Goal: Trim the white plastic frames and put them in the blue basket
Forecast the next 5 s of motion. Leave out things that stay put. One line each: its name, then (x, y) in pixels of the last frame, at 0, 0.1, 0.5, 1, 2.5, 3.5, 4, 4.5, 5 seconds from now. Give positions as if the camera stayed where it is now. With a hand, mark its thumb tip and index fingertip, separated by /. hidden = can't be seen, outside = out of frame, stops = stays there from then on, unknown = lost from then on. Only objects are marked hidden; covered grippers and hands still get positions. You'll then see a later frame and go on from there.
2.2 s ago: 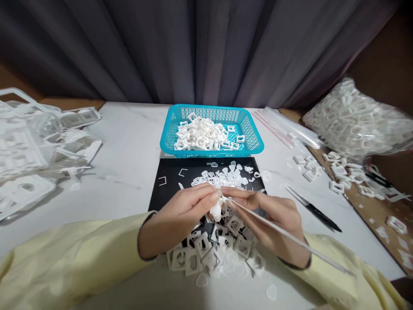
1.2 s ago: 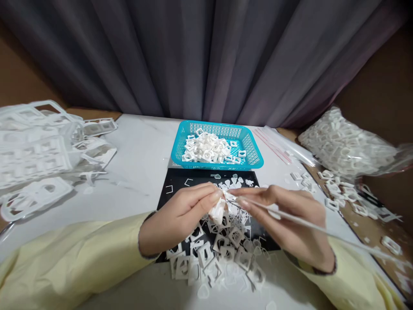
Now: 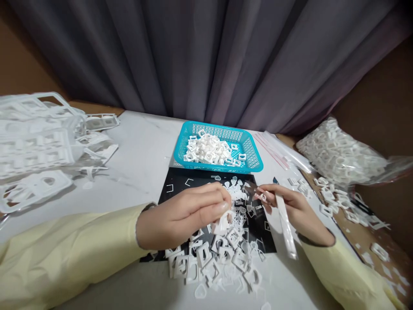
white-handled craft knife: (284, 219) (296, 231) (275, 226) (296, 249) (290, 247) (287, 249) (303, 247) (265, 230) (255, 245)
pink-handled metal snips: (258, 194) (262, 195) (254, 207) (250, 221) (243, 220) (240, 223) (251, 215) (247, 207) hidden
small white plastic frame: (223, 219) (221, 221) (216, 219) (218, 227) (215, 230) (214, 231) (214, 224) (214, 217) (220, 210)
left hand: (225, 204)/(234, 225) (226, 204)/(235, 234) (228, 202)/(227, 229) (231, 211)/(226, 237) (226, 211)/(227, 231) (226, 212)/(220, 234) (226, 205)/(227, 225) (230, 206)/(211, 216) (231, 230)/(225, 219)
right hand: (267, 194)/(256, 191) (271, 197)/(257, 186) (260, 210)/(256, 201) (257, 235)/(251, 215) (252, 233)/(244, 215) (256, 234)/(245, 218) (259, 225)/(253, 209) (244, 218)/(242, 200) (229, 221)/(232, 217)

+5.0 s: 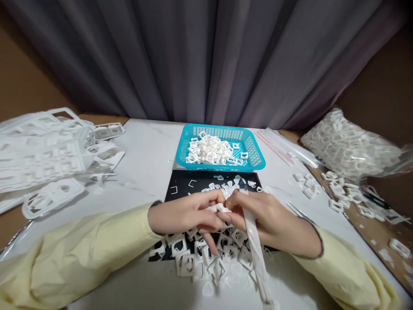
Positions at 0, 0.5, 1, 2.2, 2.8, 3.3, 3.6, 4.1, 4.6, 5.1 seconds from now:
white-handled craft knife: (254, 241) (279, 244) (261, 214) (305, 178) (285, 228) (278, 234) (267, 235) (253, 237) (301, 216) (290, 235)
small white plastic frame: (219, 208) (224, 204) (220, 196) (219, 195) (218, 200) (218, 199) (219, 198) (221, 197) (223, 203) (220, 201)
left hand: (230, 227)/(225, 217) (227, 212)/(228, 209) (220, 199)/(220, 194) (219, 196)/(213, 194) (219, 197)/(219, 193) (222, 201)/(217, 195) (224, 201)/(218, 194) (227, 201)/(221, 199) (226, 201)/(225, 198) (224, 202)/(222, 194)
right hand: (228, 219)/(232, 215) (238, 216)/(243, 221) (225, 195)/(234, 208) (258, 173)/(273, 181) (237, 210)/(252, 226) (242, 209)/(246, 227) (237, 209)/(230, 210) (231, 206)/(231, 213) (250, 206)/(264, 216) (246, 212)/(258, 226)

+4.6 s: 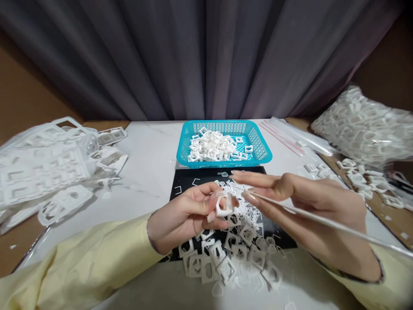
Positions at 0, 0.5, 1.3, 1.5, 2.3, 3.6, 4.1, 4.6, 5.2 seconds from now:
white-handled craft knife: (319, 220) (306, 243) (306, 237) (298, 242) (321, 237) (336, 234) (345, 209) (350, 192) (278, 197)
small white plastic frame: (224, 204) (221, 202) (221, 201) (220, 201) (219, 196) (207, 144) hidden hidden hidden
small white plastic frame: hidden hidden hidden hidden hidden (190, 219) (190, 219) (191, 211) (213, 202)
left hand: (227, 202)/(226, 198) (225, 203)/(222, 194) (221, 199)/(223, 191) (220, 198)/(222, 190) (224, 193)/(221, 189) (208, 157)/(212, 146) (196, 184)/(191, 190) (188, 216)/(192, 215) (201, 202)/(221, 202)
right hand: (254, 207)/(272, 219) (251, 214)/(265, 231) (245, 211)/(255, 223) (246, 215)/(255, 224) (262, 206)/(275, 225) (270, 205)/(275, 214) unknown

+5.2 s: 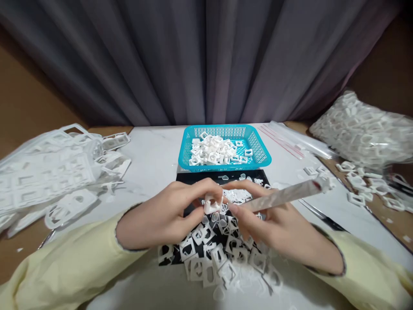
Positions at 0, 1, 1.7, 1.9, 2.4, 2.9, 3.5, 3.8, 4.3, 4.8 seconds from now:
white-handled craft knife: (274, 199) (258, 253) (321, 233) (315, 237) (294, 248) (281, 249) (254, 275) (249, 269) (303, 230) (297, 229)
small white plastic frame: (213, 203) (224, 201) (216, 203) (216, 204) (218, 207) (218, 205) (217, 202) (215, 197) (216, 205) (214, 205)
left hand: (201, 204)/(221, 204) (231, 199)/(220, 212) (222, 188)/(226, 204) (222, 188)/(227, 205) (224, 191)/(233, 207) (223, 190)/(228, 208) (221, 188)/(223, 207) (221, 186)/(226, 202) (224, 187)/(227, 210) (225, 188)/(223, 208)
right hand: (233, 207)/(223, 191) (241, 216)/(227, 198) (263, 208)/(270, 206) unknown

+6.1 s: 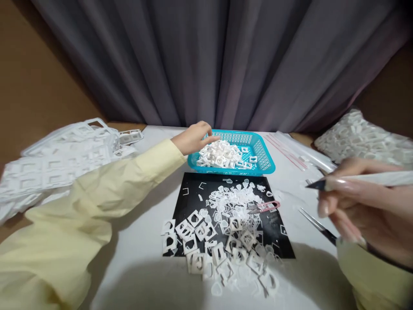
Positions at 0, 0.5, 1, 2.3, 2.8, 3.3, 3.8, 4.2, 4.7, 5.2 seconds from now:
white-handled craft knife: (368, 180) hidden hidden outside hidden hidden hidden (377, 292) (395, 206) outside
small white plastic frame: hidden (193, 223) (219, 215) (336, 176) (338, 203) (330, 209) (312, 211) (289, 187) (292, 193) (297, 198)
left hand: (220, 140)/(213, 141) (195, 225)/(198, 216) (214, 212)/(224, 211) (346, 191)/(336, 199) (343, 225)/(360, 232) (342, 216)/(338, 228) (326, 201)/(322, 218) (302, 175)/(294, 182) (307, 194)/(302, 202) (313, 186)/(305, 202)

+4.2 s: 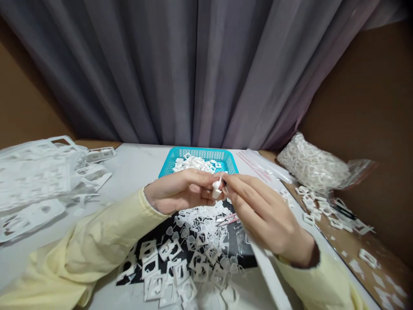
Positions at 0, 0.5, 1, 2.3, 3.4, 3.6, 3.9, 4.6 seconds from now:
white-handled craft knife: (259, 254) (279, 196) (304, 199) (254, 234) (286, 234) (258, 242) (280, 210) (276, 187)
small white plastic frame: (217, 189) (223, 194) (222, 196) (216, 187) (217, 193) (216, 191) (218, 190) (224, 188)
left hand: (224, 179)/(223, 185) (231, 193)/(230, 200) (231, 186)/(228, 198) (223, 177)/(223, 185) (228, 182)/(223, 194) (226, 181)/(221, 191) (226, 181)/(224, 194) (227, 185)/(225, 196)
right hand: (235, 207)/(225, 206) (247, 172)/(243, 173) (245, 195)/(250, 202) (239, 193)/(228, 191) (240, 199)/(232, 200) (233, 199)/(223, 197) (239, 182)/(233, 184) (236, 194)/(237, 204)

